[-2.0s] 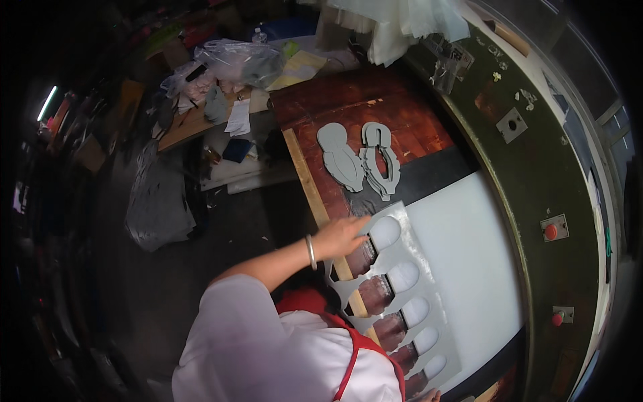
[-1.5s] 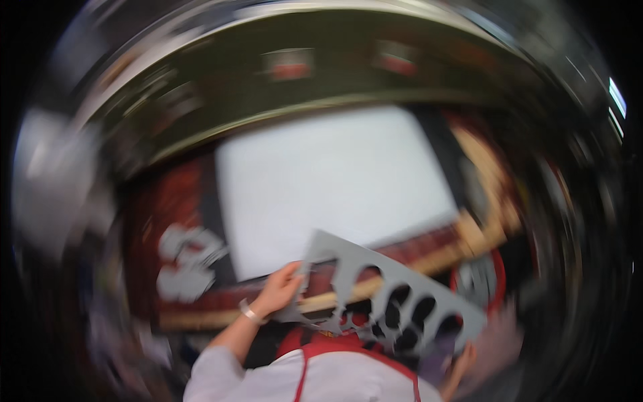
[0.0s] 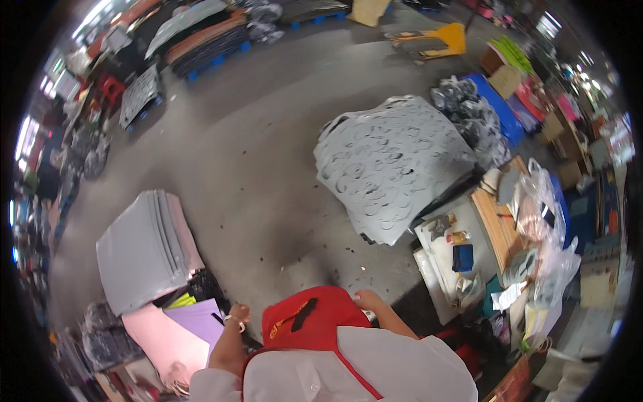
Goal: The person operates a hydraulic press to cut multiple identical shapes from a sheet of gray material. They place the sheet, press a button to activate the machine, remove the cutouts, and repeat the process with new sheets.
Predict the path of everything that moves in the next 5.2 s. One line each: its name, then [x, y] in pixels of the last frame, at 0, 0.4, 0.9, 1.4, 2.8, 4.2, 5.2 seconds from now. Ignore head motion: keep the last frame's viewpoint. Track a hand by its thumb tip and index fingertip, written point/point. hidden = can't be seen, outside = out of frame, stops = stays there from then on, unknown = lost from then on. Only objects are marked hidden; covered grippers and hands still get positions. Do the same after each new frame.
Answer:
large gray sheet: [133, 251] [133, 251] [134, 257] [120, 244] [117, 276] outside outside
left hand: [246, 308]/[248, 311] [212, 308]/[216, 309] [185, 281]/[190, 283] [162, 274]/[165, 275] [200, 325]/[215, 318] outside outside
right hand: [352, 300]/[354, 295] [316, 229]/[316, 224] [260, 249]/[262, 243] [265, 251]/[270, 247] [187, 245]/[195, 251] outside outside

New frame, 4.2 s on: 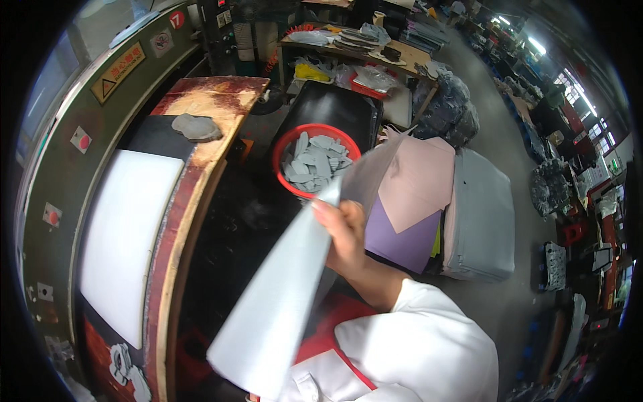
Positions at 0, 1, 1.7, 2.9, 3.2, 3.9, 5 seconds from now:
large gray sheet: [286, 286] [120, 251] [129, 239] [106, 231] stops
sole-shaped cutting die: [197, 127] [197, 127] [210, 125] [106, 277] [106, 272] hidden [96, 276]
sliding wooden press table with white board: [146, 236] [146, 236] [146, 236] [146, 236] [146, 236] [123, 255] [136, 271]
left hand: [268, 355]/[262, 343] [117, 324]/[123, 320] [119, 253]/[105, 251] [144, 303]/[127, 304] [134, 303]/[120, 299] [113, 296]/[117, 300] [130, 314]/[118, 306]
right hand: [309, 214]/[312, 223] [181, 149]/[185, 142] [229, 140]/[219, 119] [133, 291]/[115, 273] [122, 261]/[113, 234] [103, 164]/[111, 135] [119, 288]/[103, 259]

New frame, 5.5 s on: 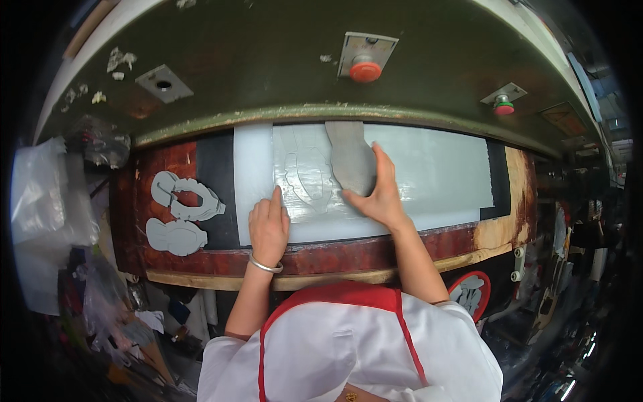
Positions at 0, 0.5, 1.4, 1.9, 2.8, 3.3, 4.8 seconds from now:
sole-shaped cutting die: [351, 156] [349, 153] [347, 147] [399, 172] hidden hidden [431, 133]
sliding wooden press table with white board: [342, 196] [336, 175] [339, 182] [339, 209] [369, 156] [351, 168] [359, 157]
left hand: [280, 212]/[279, 191] [288, 187]/[287, 180] [289, 220]/[290, 216] [285, 229]/[287, 216] [279, 216]/[280, 204] [282, 228]/[285, 222] [296, 206]/[293, 191]
right hand: [357, 185]/[384, 144] [486, 97]/[522, 112] [359, 181]/[378, 148] [389, 212]/[416, 180] [458, 124]/[506, 134] [400, 226]/[402, 222] [489, 93]/[527, 108]

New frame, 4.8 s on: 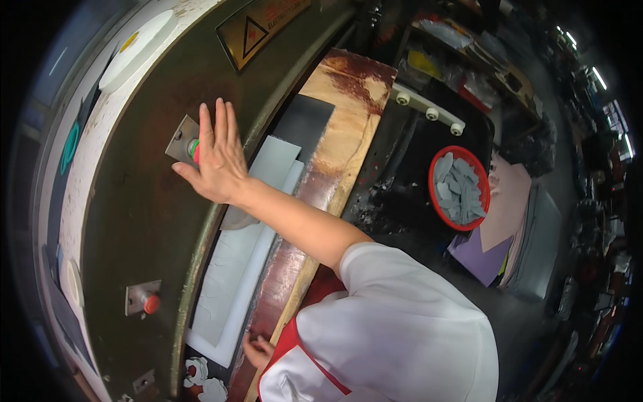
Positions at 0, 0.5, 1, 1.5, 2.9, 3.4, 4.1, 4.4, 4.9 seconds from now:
large gray sheet: [236, 241] [236, 241] [236, 241] [236, 241] [236, 241] [236, 241] [214, 250] [218, 257] [212, 259]
sole-shaped cutting die: [237, 217] [237, 217] [237, 217] [259, 244] hidden [207, 201] [232, 146] [310, 127] [312, 129]
sliding wooden press table with white board: [266, 231] [249, 245] [263, 244] [289, 256] [216, 201] [218, 209] [238, 246] stops
left hand: [252, 341]/[241, 337] [224, 329]/[221, 324] [255, 339]/[254, 338] [244, 357]/[234, 354] [201, 327]/[195, 320] [222, 349]/[219, 343] [214, 297]/[192, 280] [230, 307]/[207, 290] [281, 260]/[265, 231]
right hand: [183, 172]/[210, 110] [233, 216]/[238, 177] [274, 239]/[268, 227] [282, 268]/[278, 227] [242, 250]/[247, 242] [237, 255]/[244, 242] [248, 181]/[257, 142] [329, 184]/[348, 132] [293, 236]/[275, 234]

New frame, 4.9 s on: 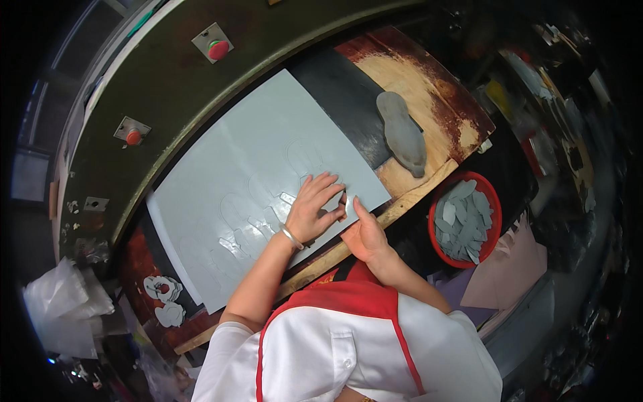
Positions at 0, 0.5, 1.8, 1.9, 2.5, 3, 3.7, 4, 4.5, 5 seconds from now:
large gray sheet: [269, 191] [259, 200] [227, 215] [226, 215] [214, 223] [201, 229] [231, 210] [195, 253] [278, 224] [278, 224]
sole-shaped cutting die: [402, 133] [402, 133] [402, 133] [402, 133] [402, 133] [402, 133] [402, 133] [402, 133] [402, 133] [386, 132]
bunch of gray sole-shaped cutouts: [323, 186] [279, 197] [222, 252] [225, 248] [163, 233] [211, 257] [180, 314] [175, 317] stops
left hand: [338, 212]/[338, 186] [283, 215]/[291, 199] [225, 279]/[217, 263] [243, 291]/[237, 276] [171, 266]/[159, 256] [216, 280]/[204, 262] [184, 315]/[169, 311] [197, 301]/[184, 292] [195, 267]/[179, 256] [199, 279]/[183, 268]
right hand: [356, 198]/[342, 192] [324, 228]/[313, 221] [273, 275]/[267, 265] [272, 276]/[265, 266] [255, 285]/[252, 270] [241, 279]/[237, 269] [298, 246]/[288, 244] [290, 304]/[281, 299] [378, 192]/[395, 168] [378, 165]/[391, 134]

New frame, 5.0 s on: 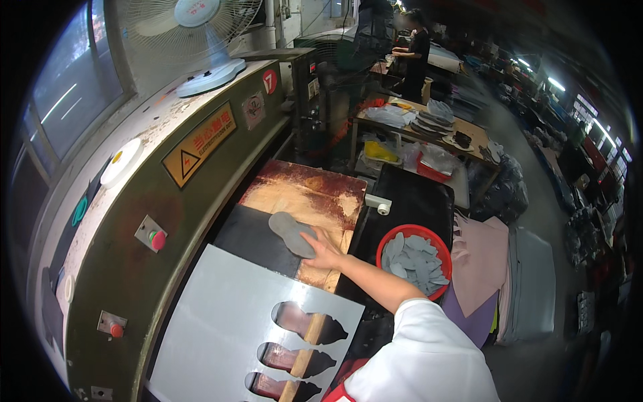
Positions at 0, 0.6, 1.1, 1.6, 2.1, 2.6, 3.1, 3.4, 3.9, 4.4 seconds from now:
large gray sheet: [246, 337] [236, 352] [239, 331] stops
sole-shaped cutting die: [294, 234] [191, 359] [172, 398] [142, 367] [142, 367] [142, 367] [165, 380] [161, 367] hidden hidden
sliding wooden press table with white board: [246, 322] [246, 322] [246, 322] [257, 341] [246, 343] [260, 346] [280, 356] [267, 350] [250, 345] [219, 306]
left hand: outside outside outside outside [183, 401]/outside outside outside outside [177, 400]/outside [166, 397]/[171, 401]
right hand: [305, 262]/[301, 233] [235, 364]/[220, 335] [213, 401]/[188, 382] [165, 238]/[186, 206] [215, 323]/[212, 315] [193, 376]/[168, 354] [219, 387]/[188, 359] [206, 369]/[178, 337] [162, 256]/[179, 219] [207, 341]/[204, 331]

